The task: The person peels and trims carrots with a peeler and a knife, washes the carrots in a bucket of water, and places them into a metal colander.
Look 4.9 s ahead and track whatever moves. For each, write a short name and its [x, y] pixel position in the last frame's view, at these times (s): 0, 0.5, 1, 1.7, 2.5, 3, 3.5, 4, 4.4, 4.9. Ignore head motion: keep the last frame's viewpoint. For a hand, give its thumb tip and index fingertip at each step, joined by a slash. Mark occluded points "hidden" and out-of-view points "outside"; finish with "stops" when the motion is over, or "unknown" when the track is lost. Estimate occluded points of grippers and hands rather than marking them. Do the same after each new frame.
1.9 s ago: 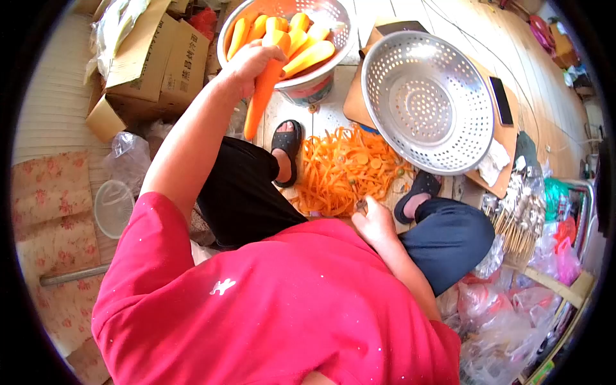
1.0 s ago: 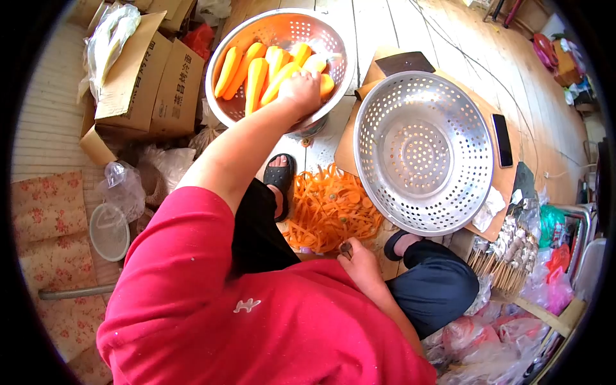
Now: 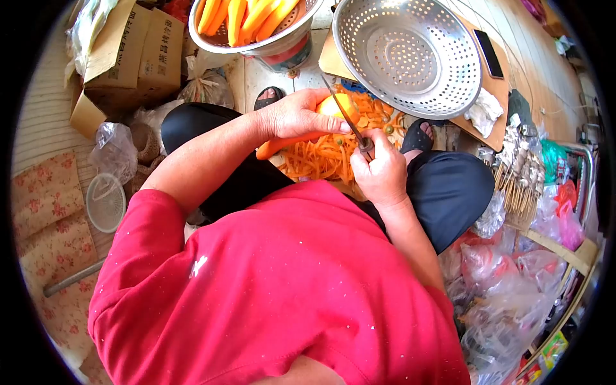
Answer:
small knife with wooden handle: [352, 125] [349, 140] [344, 154] [345, 147] [347, 145] [336, 162] [337, 156] [327, 141] [338, 143] [341, 138]
thick peeled carrot: [303, 133] [295, 144] [267, 63] [283, 17] stops
blunt peeled carrot: hidden hidden hidden hidden outside outside [332, 11] stops
long tapered peeled carrot: hidden hidden hidden hidden hidden [265, 7] [265, 7] [265, 7] [270, 7] outside
left hand: [351, 129]/[344, 118] [336, 137]/[335, 134] [288, 48]/[294, 36] outside outside outside outside outside outside outside
right hand: [360, 150]/[364, 137] [352, 156]/[358, 147] [344, 168]/[348, 159] [339, 155]/[344, 145] [342, 148]/[346, 140] [333, 171]/[338, 155] [335, 167]/[340, 152] [332, 155]/[336, 143] [336, 152]/[341, 139] [338, 145]/[341, 135]

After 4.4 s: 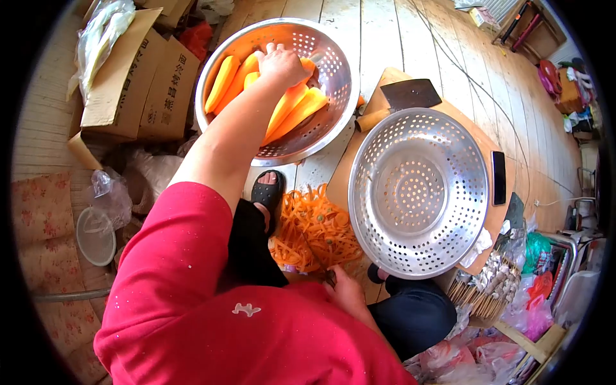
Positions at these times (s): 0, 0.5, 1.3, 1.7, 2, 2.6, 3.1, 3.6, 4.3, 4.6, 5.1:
small knife with wooden handle: [327, 274] [330, 274] [340, 291] [351, 293] [357, 291] [346, 296] [352, 296] [346, 240] [327, 173] [344, 155] [345, 195]
steel colander with clustered holes: [277, 91] [277, 91] [277, 91] [277, 91] [277, 91] [277, 91] [277, 91] [280, 89] [283, 101] [290, 108] [327, 100]
long tapered peeled carrot: [289, 98] [300, 81] [299, 291] [303, 298] [304, 318] [241, 197] [266, 112] [278, 111] stops
left hand: [308, 73]/[289, 57] [325, 65]/[312, 51] [331, 302]/[334, 281] [340, 314]/[344, 297] [319, 346]/[335, 323] [279, 141]/[275, 114] [283, 91]/[271, 59] [232, 137]/[237, 139] [236, 145]/[238, 143] [235, 154]/[239, 143] [246, 131]/[259, 115]
right hand: [324, 283]/[331, 270] [326, 281]/[332, 269] [340, 309]/[347, 301] [351, 309]/[359, 302] [352, 296]/[359, 289] [340, 305]/[348, 290] [348, 303]/[352, 290] [330, 269]/[331, 262] [304, 187]/[311, 179] [322, 146]/[326, 153] [347, 159]/[352, 153]

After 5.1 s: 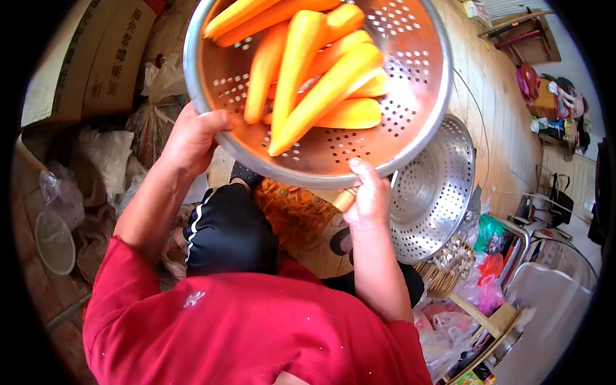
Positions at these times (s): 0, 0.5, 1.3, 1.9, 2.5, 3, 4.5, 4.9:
small knife with wooden handle: [346, 198] [397, 196] [413, 166] [425, 141] [421, 140] [427, 144] [409, 199] [358, 192]
steel colander with clustered holes: [320, 72] [404, 69] [392, 56] [376, 50] [377, 46] [413, 50] [384, 49] [293, 59]
blunt peeled carrot: [330, 63] [330, 63] hidden hidden hidden [220, 70] [240, 81] [181, 94]
left hand: [231, 118]/[245, 91] [279, 19]/[296, 31] [336, 49]/[338, 45] [390, 109]/[394, 104] [374, 94]/[377, 86] [252, 46]/[246, 36] [246, 90]/[249, 48] [163, 72]/[180, 76]
right hand: [354, 160]/[355, 149] [412, 160]/[410, 152] [435, 116]/[419, 113] [434, 117]/[415, 112] [427, 119]/[413, 112] [435, 101]/[429, 103] [426, 157]/[418, 139] [364, 146]/[362, 141]

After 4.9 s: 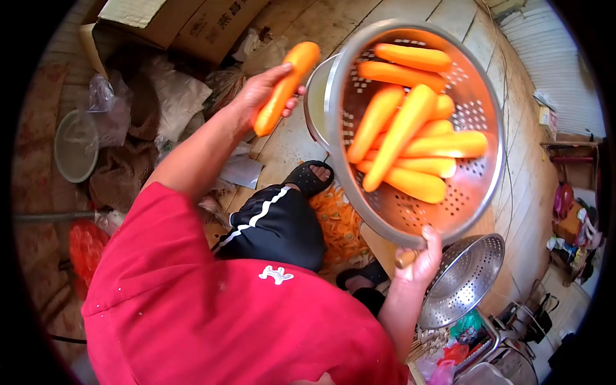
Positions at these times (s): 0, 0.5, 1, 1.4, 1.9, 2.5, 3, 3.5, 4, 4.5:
small knife with wooden handle: [406, 258] [381, 214] [401, 277] [363, 333] [350, 324] [347, 310] [336, 303] [328, 286] [349, 298] [416, 271]
steel colander with clustered holes: [416, 133] [369, 105] stops
blunt peeled carrot: [286, 88] [238, 87] [377, 200] [341, 295] [330, 283] [316, 292] [333, 296] [370, 110] [386, 98] [386, 98]
left hand: [291, 64]/[300, 76] [239, 80]/[245, 72] [384, 318]/[404, 264] [356, 345]/[367, 322] [331, 330]/[345, 310] [323, 337]/[331, 321] [327, 352]/[347, 335] [389, 156]/[393, 117] [384, 272]/[409, 251] [351, 281]/[385, 264]
right hand: [428, 226]/[427, 220] [394, 180]/[391, 180] [394, 280]/[396, 259] [343, 339]/[352, 330] [337, 335]/[346, 331] [336, 322]/[343, 316] [327, 305]/[332, 300] [319, 304]/[330, 292] [339, 303]/[353, 293] [395, 285]/[415, 280]

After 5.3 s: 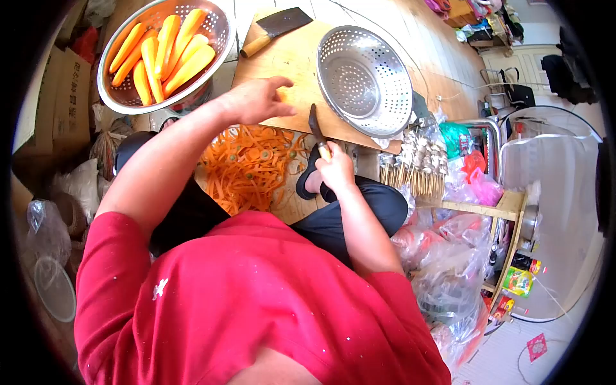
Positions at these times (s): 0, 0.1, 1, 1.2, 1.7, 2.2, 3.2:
small knife with wooden handle: [319, 133] [319, 144] [358, 119] [362, 110] [370, 99] hidden hidden
large perforated steel colander: [364, 81] [364, 81] [294, 89] stops
left hand: [292, 112]/[287, 83] [322, 101]/[304, 79] [242, 127]/[243, 122] [246, 132]/[246, 128] [239, 126]/[227, 117] [224, 180]/[226, 161] [247, 151]/[248, 144]
right hand: [321, 159]/[330, 143] [323, 170]/[331, 153] [355, 142]/[362, 132] [362, 133]/[366, 121] [375, 114]/[383, 107] [400, 263]/[484, 258] [266, 90]/[266, 80]

